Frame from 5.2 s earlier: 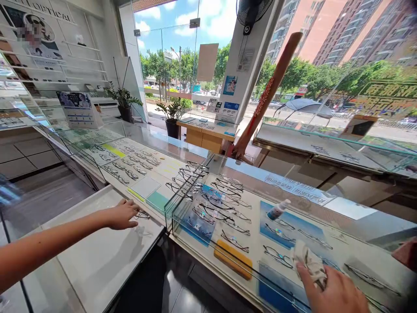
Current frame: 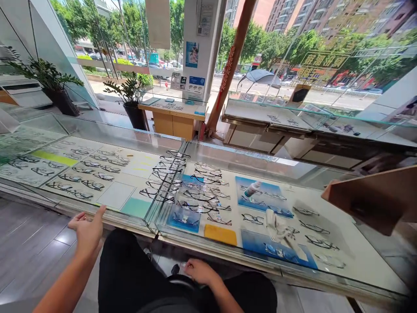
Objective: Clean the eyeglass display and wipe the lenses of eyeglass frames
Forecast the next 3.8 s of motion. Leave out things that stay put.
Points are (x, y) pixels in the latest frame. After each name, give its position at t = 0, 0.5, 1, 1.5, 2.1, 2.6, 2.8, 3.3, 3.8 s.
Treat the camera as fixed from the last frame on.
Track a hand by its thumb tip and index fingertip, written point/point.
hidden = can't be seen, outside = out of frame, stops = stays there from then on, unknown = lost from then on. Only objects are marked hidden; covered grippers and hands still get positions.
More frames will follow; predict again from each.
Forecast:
left hand: (106, 204)/(82, 215) (175, 218)/(173, 219) (177, 192)/(177, 189) (160, 192)/(159, 193) (166, 183)/(164, 184) (169, 165)/(168, 165) (170, 168)/(169, 166) (168, 163)/(168, 165) (170, 163)/(170, 167)
right hand: (185, 272)/(185, 276) outside (212, 200)/(215, 202) (200, 205)/(200, 206) (205, 194)/(205, 196) (210, 176)/(210, 177) stops

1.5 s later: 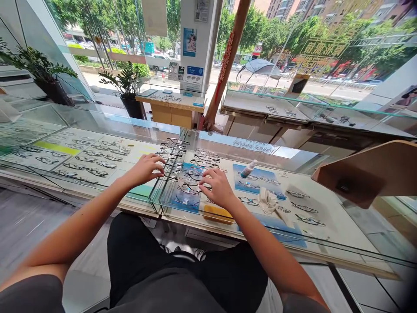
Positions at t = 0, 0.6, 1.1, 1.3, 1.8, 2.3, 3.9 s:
thin-rimmed eyeglasses: (174, 141) (174, 141) (176, 142) (178, 143) (180, 141) (183, 141) hidden
left hand: (163, 174)/(161, 176) (168, 166)/(166, 168) (170, 151)/(169, 151) (171, 154)/(170, 152) (169, 149)/(169, 151) (171, 149)/(171, 153) unknown
right hand: (200, 185)/(200, 186) (205, 176)/(205, 178) (209, 159)/(209, 161) stops

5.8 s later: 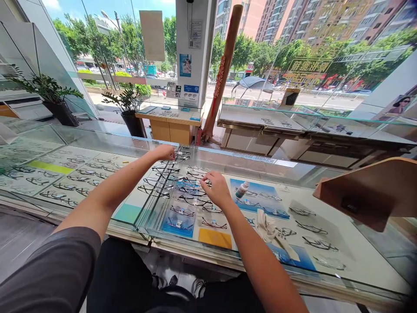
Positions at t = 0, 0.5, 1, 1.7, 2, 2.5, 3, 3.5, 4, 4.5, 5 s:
dark-framed eyeglasses: (166, 170) (166, 170) (166, 171) (170, 168) (174, 161) stops
dark-framed eyeglasses: (158, 182) (158, 182) (158, 182) (158, 182) (158, 182) (167, 175) (170, 169) stops
black wire eyeglasses: (153, 191) (153, 191) (153, 191) (153, 191) (153, 191) (153, 191) (153, 191) (153, 191) (153, 191) (157, 191) (161, 179)
left hand: (172, 159)/(173, 160) (173, 158)/(173, 159) (165, 168)/(165, 168) (165, 168)/(166, 169) (168, 164)/(168, 166) (171, 175)/(171, 173) (165, 169)/(166, 170) (160, 180)/(161, 178) (160, 175)/(161, 175) (154, 195)/(155, 191) (156, 181)/(157, 180)

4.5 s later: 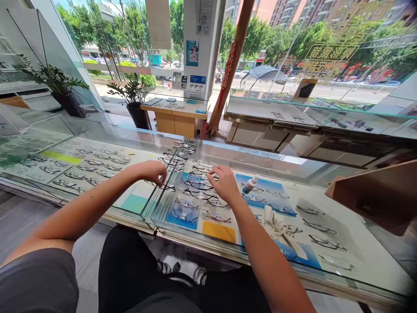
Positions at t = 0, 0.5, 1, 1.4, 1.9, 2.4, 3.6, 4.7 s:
black wire eyeglasses: (162, 183) (167, 172) hidden hidden hidden hidden hidden hidden
thin dark eyeglasses: (203, 167) (203, 167) (203, 164) (206, 164) (209, 158) stops
left hand: (160, 187)/(161, 183) (161, 173)/(162, 173) (201, 166)/(203, 162) (205, 168)/(206, 165) (204, 161)/(204, 159) (202, 174)/(201, 174) (201, 173)/(201, 173) (198, 184)/(199, 181)
right hand: (208, 174)/(209, 177) (207, 177)/(208, 180) (205, 176)/(204, 177) (203, 177)/(202, 177) (203, 177)/(203, 177) (207, 172)/(206, 173) (214, 169)/(212, 171) (219, 168)/(217, 173)

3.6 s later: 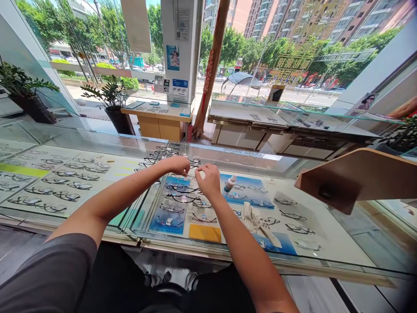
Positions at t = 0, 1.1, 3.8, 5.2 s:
black-rimmed eyeglasses: hidden hidden (199, 137) (182, 160)
left hand: (185, 176)/(185, 176) (182, 187)/(183, 184) unknown
right hand: (196, 171)/(195, 173) (201, 170)/(200, 174) (200, 137)/(210, 143) (205, 155)/(204, 157)

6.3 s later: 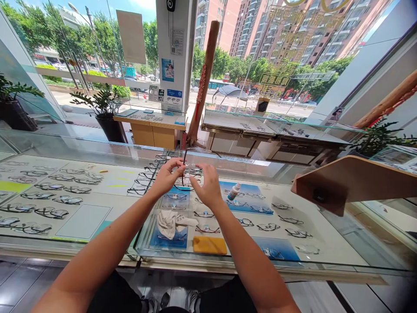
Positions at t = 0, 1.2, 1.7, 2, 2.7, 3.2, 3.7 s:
small spray bottle: (234, 192) (233, 188) (172, 165) (163, 165) (176, 171) (156, 157) (121, 154)
black-rimmed eyeglasses: (188, 170) (294, 139) (215, 159) (197, 172) (197, 174) (204, 169) (218, 168)
left hand: (187, 167)/(183, 171) (239, 198)/(235, 191) (179, 158)/(177, 171) (156, 145)/(165, 176) (181, 163)/(174, 184) (156, 145)/(160, 165) (130, 160)/(124, 158)
right hand: (192, 177)/(193, 168) (295, 147)/(277, 142) (218, 157)/(210, 161) (196, 172)/(190, 177) (197, 173)/(190, 178) (207, 166)/(201, 172) (219, 166)/(215, 176)

